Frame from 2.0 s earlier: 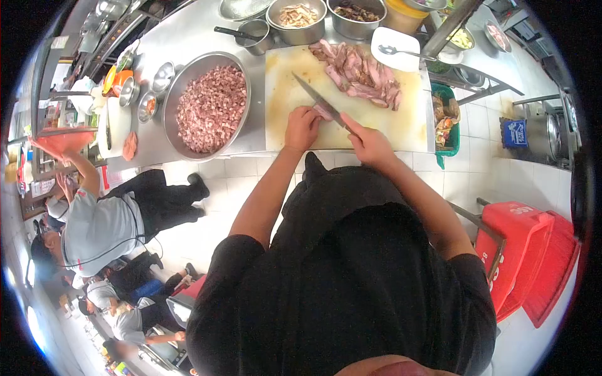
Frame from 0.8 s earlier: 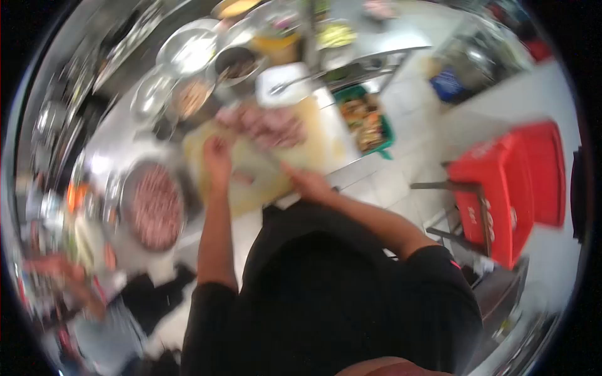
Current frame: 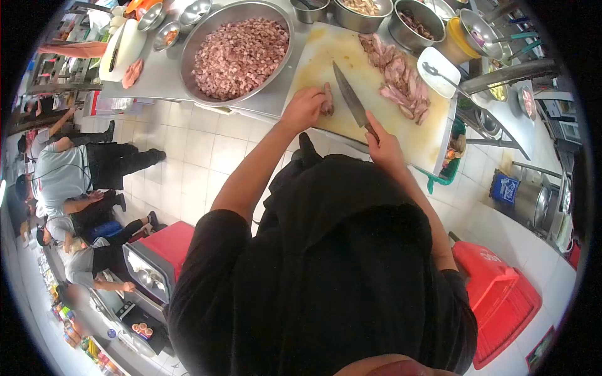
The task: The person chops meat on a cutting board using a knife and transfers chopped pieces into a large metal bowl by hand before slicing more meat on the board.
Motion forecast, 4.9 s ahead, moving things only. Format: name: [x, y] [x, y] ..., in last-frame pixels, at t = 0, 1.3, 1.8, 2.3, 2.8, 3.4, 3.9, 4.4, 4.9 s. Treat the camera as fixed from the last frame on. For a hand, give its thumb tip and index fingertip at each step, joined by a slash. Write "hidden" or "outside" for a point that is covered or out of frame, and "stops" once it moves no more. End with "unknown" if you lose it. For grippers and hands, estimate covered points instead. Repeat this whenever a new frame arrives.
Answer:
chef's knife: [354, 102] [340, 95] [343, 102] [352, 92] [375, 120] [378, 113] [378, 103] [369, 89] [363, 92]
pink piece of meat: [326, 99] [346, 99] [347, 98] [339, 95] [351, 98] [360, 115] stops
left hand: [320, 105]/[326, 98] [332, 105]/[335, 101] [334, 104]/[335, 100] [334, 101]/[334, 98] [352, 102]/[347, 90] [357, 119]/[366, 107] [364, 118]/[369, 108] [360, 115]/[365, 107] [357, 114]/[360, 107]
right hand: [368, 136]/[368, 110] [361, 136]/[354, 109] [362, 136]/[355, 109] [367, 129]/[368, 101] [386, 155]/[387, 128] [394, 153]/[391, 127] [385, 139]/[388, 113] [375, 127]/[377, 103] [374, 122]/[376, 99]

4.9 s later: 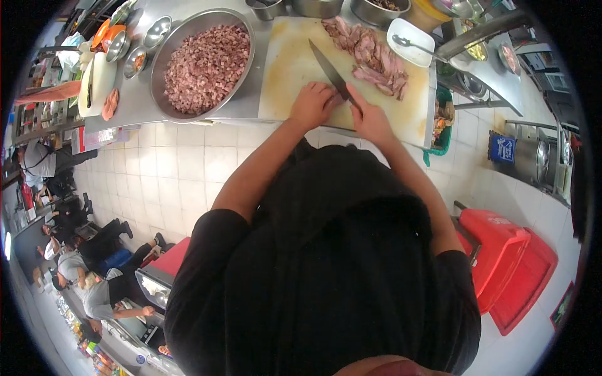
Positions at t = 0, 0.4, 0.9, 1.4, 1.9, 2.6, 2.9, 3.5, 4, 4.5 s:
chef's knife: [335, 78] [335, 89] [333, 83] [332, 82] [326, 83] [332, 98] [330, 98] [331, 98] [321, 93] [325, 103]
left hand: [333, 102]/[335, 94] [331, 101]/[333, 94] [330, 100]/[332, 95] [329, 99]/[330, 95] [328, 99]/[328, 94] [324, 99]/[324, 97] [324, 100]/[323, 98] [317, 98]/[317, 96] [317, 98]/[319, 95] [314, 101]/[315, 98]
right hand: [352, 106]/[349, 82] [360, 127]/[353, 101] [353, 117]/[347, 92] [353, 114]/[346, 89] [347, 115]/[341, 93] [356, 133]/[347, 108] [355, 131]/[346, 106] [357, 135]/[348, 108] [345, 129]/[337, 104] [353, 139]/[342, 111]

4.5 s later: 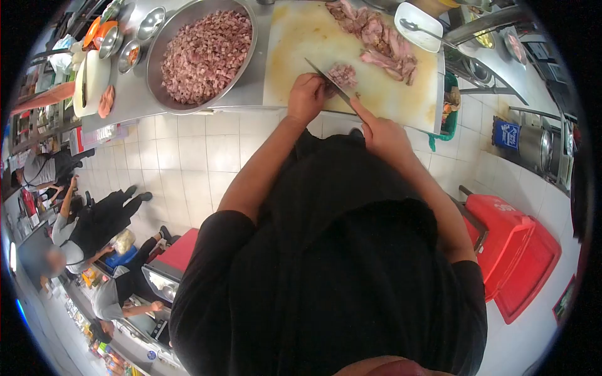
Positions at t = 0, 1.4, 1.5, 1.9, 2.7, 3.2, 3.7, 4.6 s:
chef's knife: [335, 87] [317, 77] [314, 72] [314, 72] [315, 72] [350, 80] [367, 112] [273, 76]
pink piece of meat: [340, 76] [337, 76] [339, 76] [337, 76] [337, 76] [328, 76] [333, 75] hidden
left hand: [322, 86]/[322, 83] [314, 86]/[315, 83] [315, 87]/[315, 83] [301, 90]/[300, 84] [297, 92]/[295, 84] [314, 87]/[311, 67] [329, 81]/[323, 59] [262, 28]/[259, 20]
right hand: [364, 125]/[353, 96] [346, 114]/[335, 88] [343, 106]/[333, 81] [344, 107]/[334, 79] [336, 102]/[330, 74] [362, 112]/[365, 88] [368, 147]/[377, 134] [277, 103]/[284, 70]

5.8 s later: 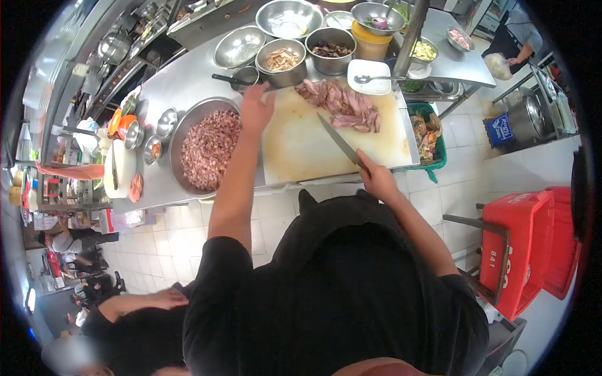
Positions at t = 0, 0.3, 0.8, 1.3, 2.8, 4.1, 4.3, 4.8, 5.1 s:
chef's knife: [343, 145] [347, 143] [346, 140] [340, 140] [283, 143] [311, 145] [325, 152] [319, 152] [317, 152]
dark brownish piece of meat: [300, 90] [301, 91] [303, 94] [291, 148] [294, 149] [302, 149] [312, 153] stops
left hand: [273, 94]/[268, 85] [305, 95]/[303, 83] [305, 94]/[304, 85] [292, 144]/[288, 142] [285, 152]/[285, 148] [292, 148]/[294, 145] [303, 149]/[306, 146] [309, 156]/[308, 149] [308, 157]/[307, 151]
right hand: [361, 170]/[359, 148] [364, 171]/[364, 147] [364, 170]/[364, 146] [360, 169]/[357, 146] [313, 163]/[298, 146] [338, 159]/[322, 144] [350, 171]/[339, 152] [346, 173]/[332, 154] [344, 175]/[332, 155]

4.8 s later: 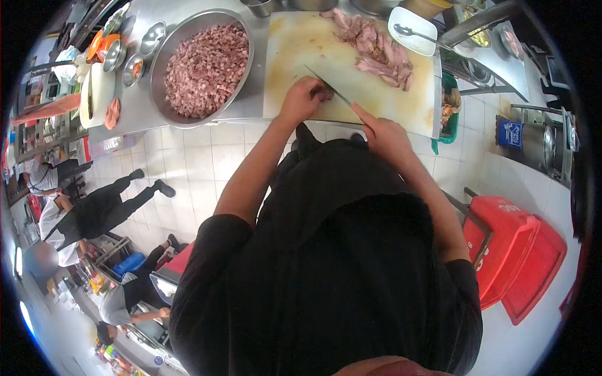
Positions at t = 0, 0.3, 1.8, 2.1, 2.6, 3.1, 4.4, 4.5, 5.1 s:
chef's knife: [340, 95] [338, 95] [324, 83] [327, 93] [315, 84] [322, 94] [307, 87] [304, 85] [311, 92]
left hand: [323, 95]/[323, 87] [322, 95]/[322, 88] [319, 95]/[319, 88] [319, 94]/[316, 91] [317, 92]/[316, 92] [313, 95]/[314, 94] [303, 99]/[304, 95] [302, 95]/[303, 91] [292, 97]/[293, 95]
right hand: [365, 128]/[355, 102] [364, 130]/[355, 104] [348, 116]/[340, 90] [356, 128]/[345, 103] [345, 120]/[334, 95] [354, 130]/[342, 104] [335, 118]/[323, 93] [335, 117]/[322, 91] [336, 121]/[330, 93]

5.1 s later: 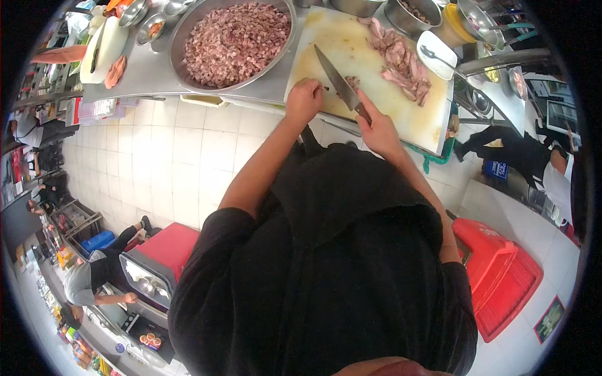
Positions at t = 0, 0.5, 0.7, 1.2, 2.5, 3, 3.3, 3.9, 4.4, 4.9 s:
chef's knife: [341, 86] [328, 72] [323, 73] [364, 85] [304, 57] [377, 87] [379, 93] [397, 100] stops
left hand: [319, 88]/[319, 86] [315, 91]/[316, 89] [313, 92]/[315, 90] [314, 94]/[317, 89] [296, 25]/[298, 18] [229, 13]/[228, 8] [299, 2]/outside [364, 20]/[356, 9] [369, 22]/[362, 13] [373, 25]/[371, 20]
right hand: [360, 118]/[360, 91] [342, 111]/[343, 81] [337, 111]/[337, 83] [372, 124]/[375, 102] [305, 88]/[315, 60] [379, 123]/[389, 105] [376, 127]/[386, 113] [402, 138]/[406, 120] stops

